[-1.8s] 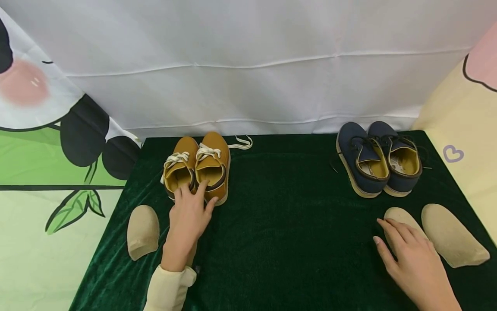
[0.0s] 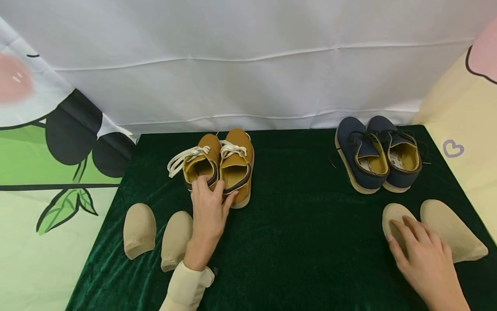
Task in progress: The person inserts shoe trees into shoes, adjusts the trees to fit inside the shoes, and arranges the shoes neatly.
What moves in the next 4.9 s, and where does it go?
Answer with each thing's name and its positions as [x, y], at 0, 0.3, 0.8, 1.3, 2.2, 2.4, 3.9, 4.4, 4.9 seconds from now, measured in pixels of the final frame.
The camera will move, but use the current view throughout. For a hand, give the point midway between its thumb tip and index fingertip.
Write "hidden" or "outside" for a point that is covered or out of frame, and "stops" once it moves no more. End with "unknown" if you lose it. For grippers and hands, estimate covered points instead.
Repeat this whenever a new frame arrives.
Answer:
tan lace-up shoe (left foot): [202, 163] [209, 163] [221, 165] [232, 167] [234, 169] [234, 169] stops
tan lace-up shoe (right foot): [237, 166] [243, 168] [256, 170] [266, 175] stops
beige shoe tree insert: [401, 226] [401, 226] [401, 227] [400, 226] [393, 227] [388, 226] [359, 220] [350, 215] [335, 213]
left hand: [225, 190] [232, 192] [245, 195] [257, 198] [262, 201] [263, 202] [242, 192] [231, 182] [227, 177]
right hand: [381, 229] [385, 231] [388, 229] [386, 232] [379, 231] [374, 230] [348, 224] [340, 220] [328, 220]

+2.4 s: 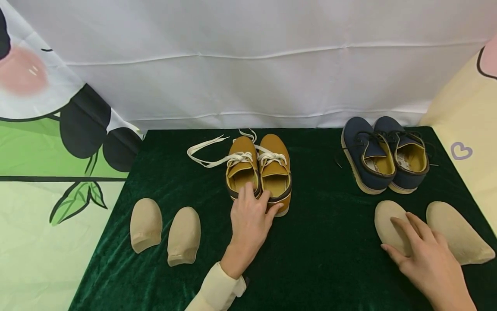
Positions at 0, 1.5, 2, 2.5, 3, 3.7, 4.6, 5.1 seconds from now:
beige shoe tree insert: [394, 226] [365, 218] [356, 214] [342, 211] [330, 208] [315, 202] [287, 197] [264, 197]
left hand: [269, 199] [249, 189] [238, 180] [234, 174] [230, 171] [230, 168] stops
right hand: [379, 230] [354, 224] [346, 220] [333, 219] [322, 217] [309, 212] [280, 206] [257, 205]

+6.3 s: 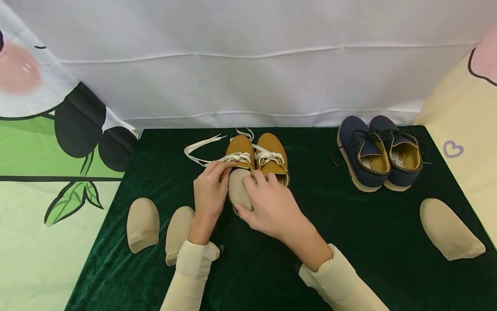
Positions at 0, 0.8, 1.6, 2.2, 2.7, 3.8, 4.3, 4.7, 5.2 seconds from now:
beige shoe tree insert: [241, 190] [235, 187] [233, 185] [231, 185] [232, 185] [237, 186] [236, 185] stops
right hand: [233, 192] [226, 190] [224, 186] [222, 181] [221, 179] [227, 183] [226, 181] stops

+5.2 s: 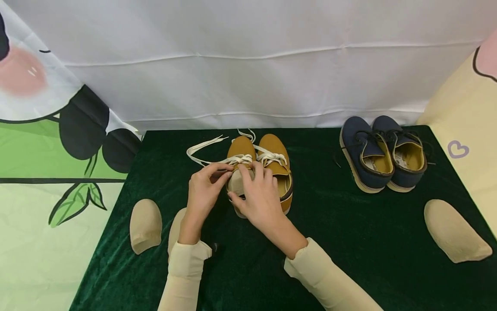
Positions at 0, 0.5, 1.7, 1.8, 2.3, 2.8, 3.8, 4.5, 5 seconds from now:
left hand: [224, 170] [229, 175] [230, 174] [230, 173] [220, 180] [221, 183] [222, 185] [229, 175] [230, 175]
right hand: [228, 179] [227, 180] [237, 178] stops

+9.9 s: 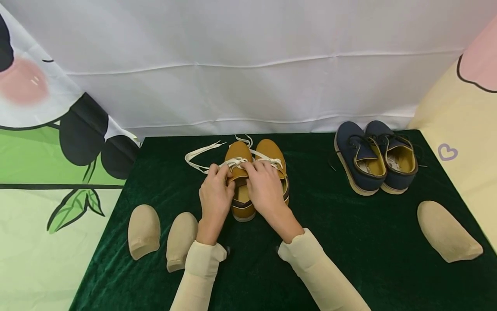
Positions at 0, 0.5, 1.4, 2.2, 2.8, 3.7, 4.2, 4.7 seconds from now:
tan lace-up shoe (right foot): [272, 164] [272, 164] [272, 164] [272, 164] [272, 164] [271, 175] [275, 176] [276, 175]
beige shoe tree insert: [448, 232] [448, 232] [448, 232] [448, 232] [448, 232] [448, 232] [438, 223] [441, 225]
left hand: [224, 178] [233, 174] [264, 180] [267, 173] [264, 171] [262, 169] [265, 164] [270, 163]
right hand: [238, 171] [246, 172] [271, 178] [307, 186] [335, 201] [396, 222] [429, 230] [439, 236]

